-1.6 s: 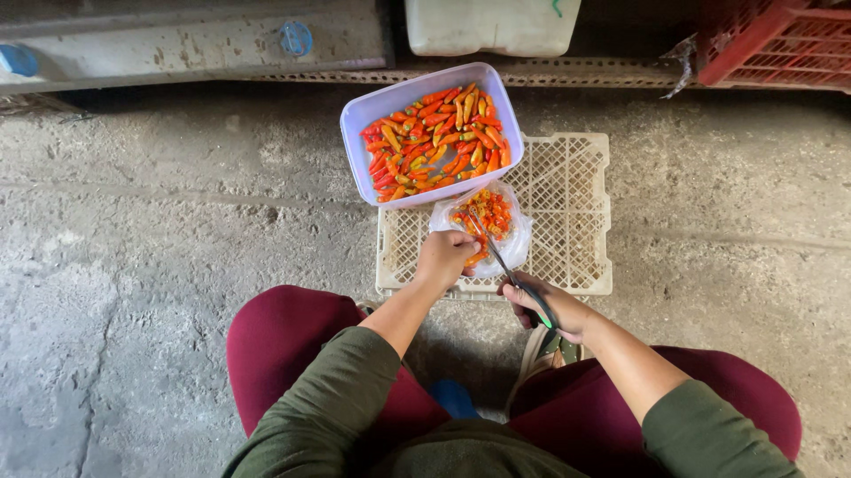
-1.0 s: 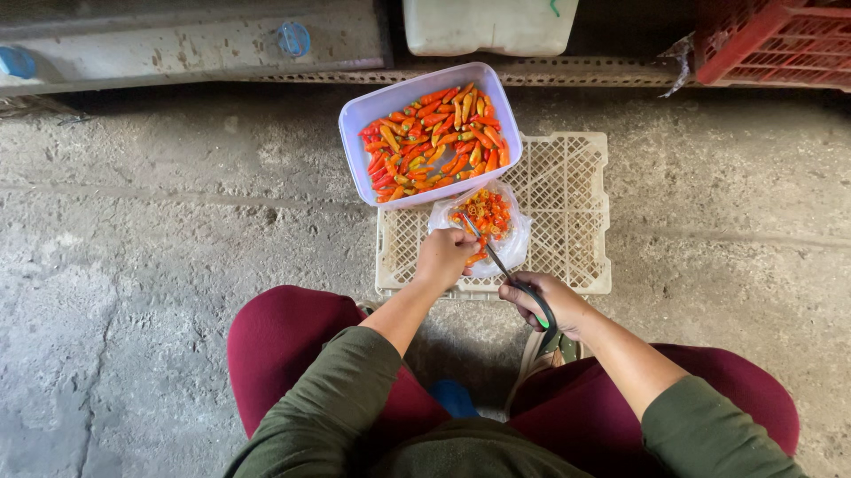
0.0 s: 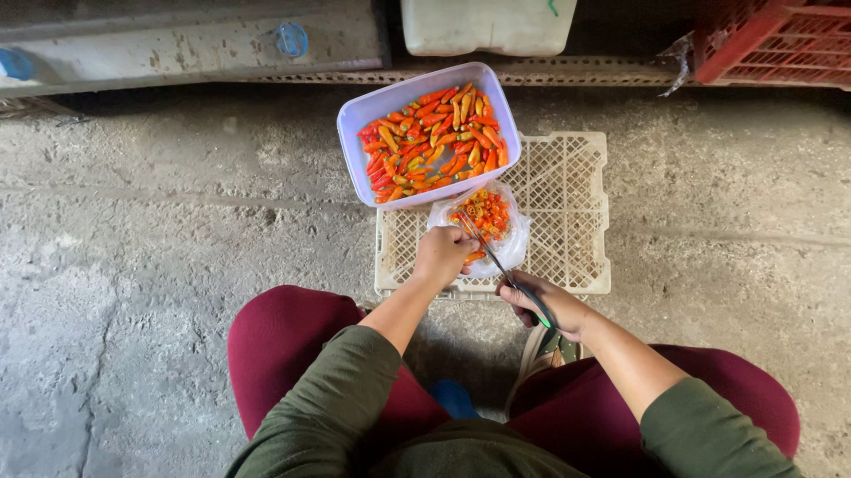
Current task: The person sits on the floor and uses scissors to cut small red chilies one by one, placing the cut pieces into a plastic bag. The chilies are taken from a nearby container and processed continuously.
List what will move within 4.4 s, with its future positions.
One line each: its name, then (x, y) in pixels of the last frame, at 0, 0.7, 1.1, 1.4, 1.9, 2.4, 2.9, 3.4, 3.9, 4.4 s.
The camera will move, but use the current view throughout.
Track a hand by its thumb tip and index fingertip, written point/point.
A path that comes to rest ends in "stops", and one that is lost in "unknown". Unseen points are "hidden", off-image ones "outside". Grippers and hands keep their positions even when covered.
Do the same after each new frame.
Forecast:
left hand: (477, 244)/(472, 252) (477, 237)/(473, 244) (476, 235)/(472, 243) (472, 240)/(472, 233) (480, 243)/(479, 239) (473, 245)/(475, 236) (477, 248)/(476, 242) (476, 245)/(475, 242) stops

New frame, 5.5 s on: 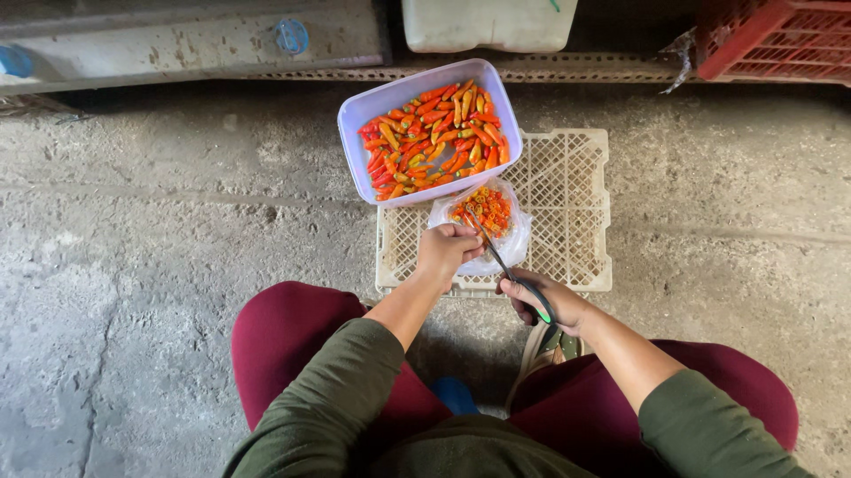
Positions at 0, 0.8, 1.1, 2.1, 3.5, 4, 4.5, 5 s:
scissors with black and green handles: (508, 272) (506, 272) (507, 272) (511, 272) (540, 272) (544, 268) (533, 259) (519, 262)
second bunch of red-orange chilies: hidden hidden hidden hidden (448, 127) (437, 137) (484, 234) (479, 241)
left hand: (478, 239)/(473, 236) (478, 237)/(474, 235) (474, 235)/(471, 233) (480, 236)/(474, 235) (456, 143)/(452, 134) (436, 142)/(432, 130) (481, 229)/(482, 225) (481, 236)/(482, 234)
right hand: (502, 282)/(498, 294) (499, 284)/(497, 289) (497, 286)/(502, 295) (500, 288)/(507, 294) (527, 288)/(544, 293) (530, 291)/(555, 295) (523, 275)/(519, 278) (510, 279)/(516, 288)

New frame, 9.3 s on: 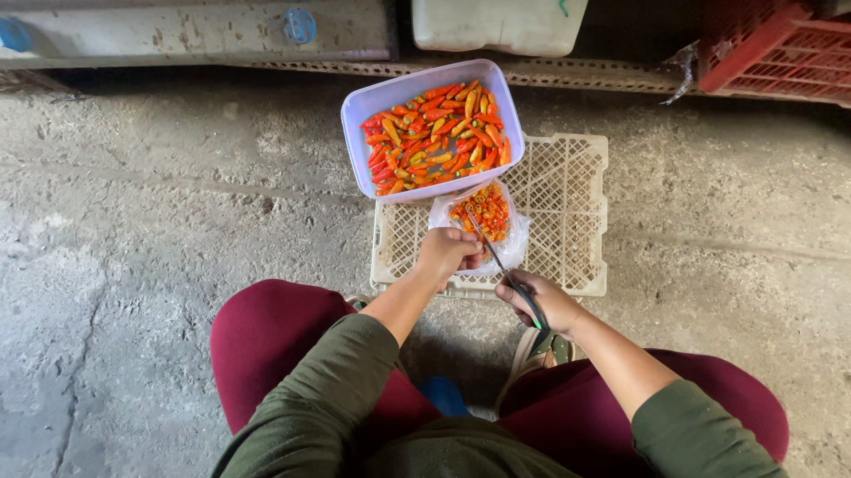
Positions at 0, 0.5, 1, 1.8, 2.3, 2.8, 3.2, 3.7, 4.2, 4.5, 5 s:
scissors with black and green handles: (505, 274) (506, 274) (507, 276) (509, 276) (509, 271) (521, 275) (521, 276) (525, 269) (528, 273) (525, 275) (518, 264)
bunch of yellow-orange chilies: hidden hidden hidden hidden hidden hidden hidden (411, 156) (416, 161) (415, 160) (457, 214)
left hand: (478, 243)/(476, 244) (479, 242)/(476, 247) (478, 238)/(474, 242) (474, 237)/(472, 236) (479, 230)/(474, 234) (418, 175)/(421, 166) (426, 170)/(432, 165) (413, 149)/(410, 141) (418, 150)/(415, 145) (417, 150)/(409, 142) (460, 205)/(454, 199)

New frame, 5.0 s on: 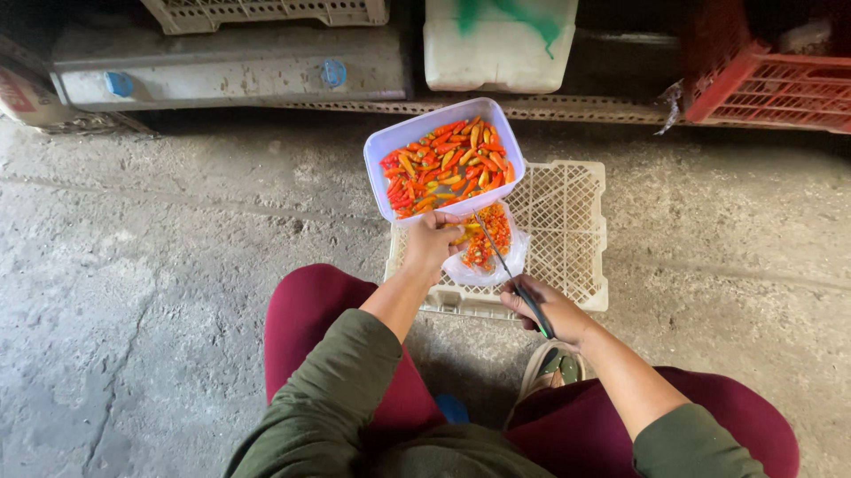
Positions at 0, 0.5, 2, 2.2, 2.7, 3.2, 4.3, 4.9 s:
bunch of yellow-orange chilies: (459, 235) (477, 261) (479, 270) (479, 277) (477, 276) stops
left hand: (462, 227)/(456, 222) (474, 257)/(475, 253) (478, 262)/(481, 262) (480, 265)/(482, 267) (480, 264)/(481, 267) (479, 260)/(479, 263) stops

